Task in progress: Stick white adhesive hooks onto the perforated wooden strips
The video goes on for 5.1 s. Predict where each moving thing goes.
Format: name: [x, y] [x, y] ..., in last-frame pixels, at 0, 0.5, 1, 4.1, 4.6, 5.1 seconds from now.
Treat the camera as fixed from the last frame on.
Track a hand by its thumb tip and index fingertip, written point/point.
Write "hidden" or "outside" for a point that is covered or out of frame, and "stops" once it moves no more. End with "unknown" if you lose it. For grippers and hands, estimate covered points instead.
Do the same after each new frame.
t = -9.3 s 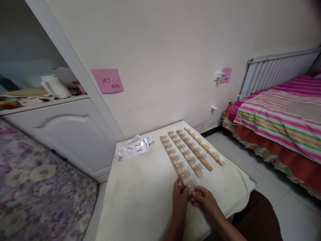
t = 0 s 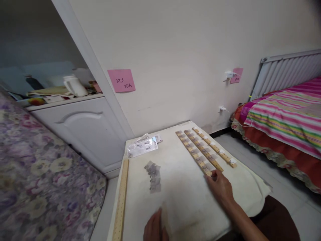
perforated wooden strip: [193, 153] [191, 154] [189, 157] hidden hidden [158, 204]
bunch of clear adhesive hooks: [194, 152] [192, 154] [190, 157] [155, 176] [155, 176] [155, 179]
right hand: [209, 175]/[212, 175] [203, 174]/[205, 174] [198, 180]/[199, 180] unknown

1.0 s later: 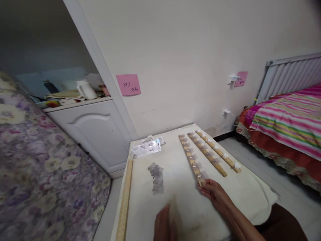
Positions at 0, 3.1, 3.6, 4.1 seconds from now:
perforated wooden strip: [192, 160] hidden hidden [161, 204]
bunch of clear adhesive hooks: [193, 159] [158, 177] [158, 177] [158, 180]

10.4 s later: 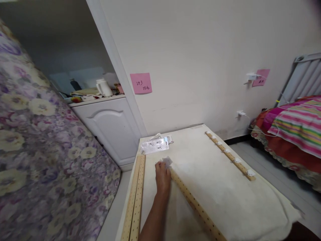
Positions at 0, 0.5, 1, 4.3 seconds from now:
perforated wooden strip: hidden hidden [145, 208] [159, 188]
perforated wooden strip: [229, 155] [229, 155] [229, 155] [221, 153]
bunch of clear adhesive hooks: [167, 163] [169, 173] [166, 177] hidden
bunch of white adhesive hooks: [230, 153] [230, 153] [230, 153] [222, 152]
left hand: [167, 170]/[167, 163] [167, 172]/[166, 165] [142, 207]/[142, 196] [182, 209]/[182, 202]

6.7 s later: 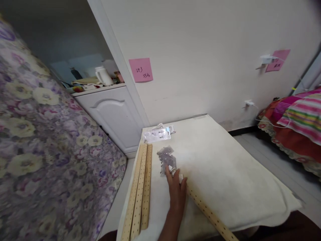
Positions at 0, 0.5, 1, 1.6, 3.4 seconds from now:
perforated wooden strip: hidden hidden [156, 185] [143, 190] [140, 191]
bunch of white adhesive hooks: [176, 174] [178, 177] [175, 181] stops
left hand: [184, 178]/[181, 170] [177, 183]/[177, 175] [157, 202]/[158, 193] [152, 210]/[144, 196] [182, 211]/[183, 220]

